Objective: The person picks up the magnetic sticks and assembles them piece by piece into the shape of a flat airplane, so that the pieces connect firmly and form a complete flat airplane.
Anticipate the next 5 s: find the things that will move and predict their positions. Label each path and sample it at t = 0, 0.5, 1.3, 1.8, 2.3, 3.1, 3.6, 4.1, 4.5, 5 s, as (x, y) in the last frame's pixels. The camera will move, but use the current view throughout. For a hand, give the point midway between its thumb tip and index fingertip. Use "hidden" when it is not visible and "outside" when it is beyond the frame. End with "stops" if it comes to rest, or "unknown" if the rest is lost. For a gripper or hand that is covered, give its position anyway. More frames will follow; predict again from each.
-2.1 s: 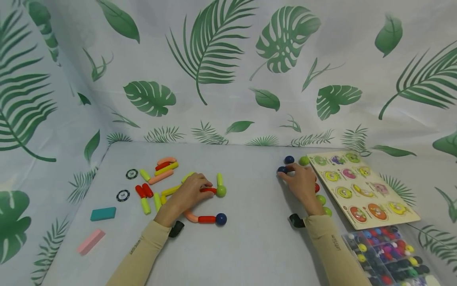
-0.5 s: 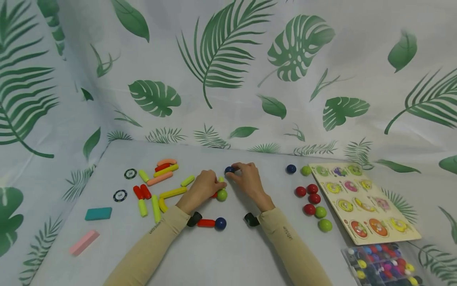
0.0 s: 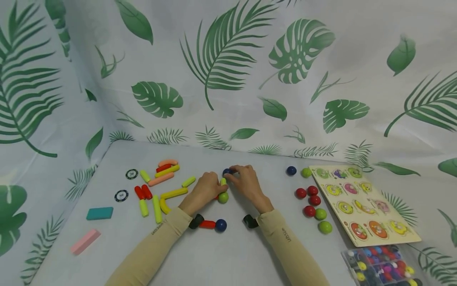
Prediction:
multicolored magnetic stick and ball assembly: (215, 197) (215, 198) (210, 197) (207, 197) stops
left hand: (230, 189) (230, 191) (215, 197) (211, 197) (207, 195) (176, 190) (174, 204) (178, 211) stops
right hand: (235, 172) (234, 174) (237, 182) (234, 197) (230, 202) (236, 201) (238, 201) stops

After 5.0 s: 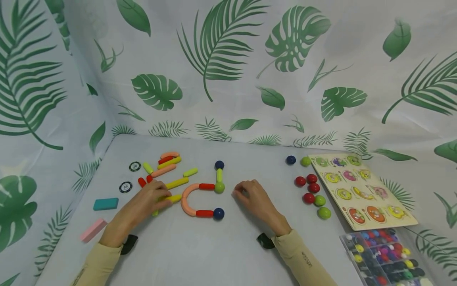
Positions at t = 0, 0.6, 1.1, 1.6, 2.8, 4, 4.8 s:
curved yellow magnetic stick: (172, 199) (227, 189) (244, 200) (242, 201) (245, 190) (234, 162) (232, 163)
left hand: (181, 202) (234, 192) (252, 202) (242, 195) (216, 186) stops
right hand: (242, 191) (260, 190) (270, 190) (261, 194) (255, 192) (243, 163) (242, 164)

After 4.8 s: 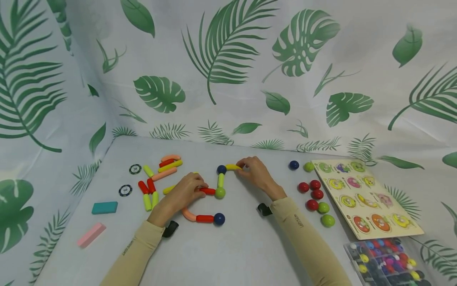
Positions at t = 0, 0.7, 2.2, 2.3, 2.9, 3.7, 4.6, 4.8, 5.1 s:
dark blue magnetic ball: (293, 165) (293, 165) (261, 173) (255, 175) (248, 175) stops
left hand: (215, 191) (216, 191) (225, 175) (230, 172) (239, 166) (239, 167) (210, 167) (191, 173) (183, 187)
right hand: (244, 168) (273, 161) (267, 173) (260, 175) (254, 175) (252, 176) (256, 177) (259, 179) (265, 181)

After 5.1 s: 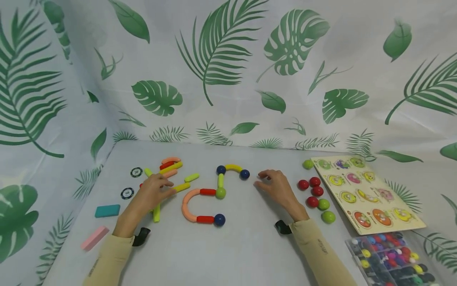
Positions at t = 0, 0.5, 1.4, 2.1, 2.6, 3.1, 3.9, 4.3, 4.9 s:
long yellow magnetic stick: (179, 188) (177, 189) (243, 193) (248, 203) (246, 203) (248, 201) (248, 188) stops
left hand: (183, 188) (182, 191) (247, 194) (244, 195) (218, 189) (219, 191) stops
right hand: (264, 179) (265, 180) (271, 182) (271, 184) (256, 198) (254, 201) (255, 186) (254, 184) (298, 176)

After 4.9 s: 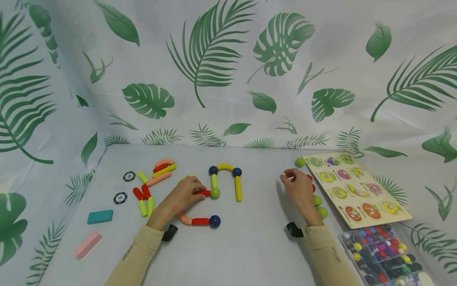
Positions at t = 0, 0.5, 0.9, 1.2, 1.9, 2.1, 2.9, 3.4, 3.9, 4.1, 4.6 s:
red magnetic ball: (297, 183) (297, 183) (293, 184) (280, 187) (259, 195) (255, 196) (244, 204) stops
left hand: (214, 194) (214, 194) (214, 192) (224, 188) (249, 186) (250, 187) (249, 185) (248, 185) (203, 173) (195, 178) (205, 181)
right hand: (290, 174) (302, 180) (298, 181) (284, 184) (262, 194) (259, 195) (250, 204) stops

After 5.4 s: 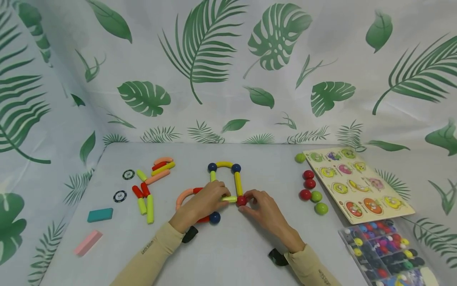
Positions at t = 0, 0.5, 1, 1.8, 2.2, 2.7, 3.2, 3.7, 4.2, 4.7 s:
dark blue magnetic ball: (212, 168) (212, 168) (212, 168) (212, 168) (212, 168) (211, 167) (211, 157) (210, 152) stops
curved yellow magnetic stick: (224, 164) (224, 164) (224, 164) (224, 164) (224, 164) (220, 159) (219, 149) (219, 145) stops
dark blue magnetic ball: (236, 168) (236, 168) (236, 168) (236, 168) (236, 168) (229, 158) (230, 150) (229, 145) stops
long yellow magnetic stick: (239, 184) (239, 184) (238, 181) (236, 175) (236, 174) (235, 173) (233, 163) (232, 158) stops
red magnetic ball: (241, 201) (242, 200) (241, 197) (239, 190) (238, 190) (237, 189) (235, 177) (235, 172) stops
short lime green magnetic stick: (229, 199) (229, 201) (228, 198) (226, 191) (225, 191) (224, 190) (223, 178) (223, 172) stops
multicolored magnetic stick and ball assembly: (199, 191) (199, 191) (201, 192) (200, 192) (201, 191) (199, 189) (199, 177) (199, 171) stops
left hand: (237, 201) (238, 199) (229, 190) (228, 192) (219, 190) (205, 190) (205, 178) (205, 172) (207, 192) (208, 196)
right hand: (249, 203) (250, 202) (248, 199) (246, 191) (246, 192) (244, 190) (242, 178) (242, 172) stops

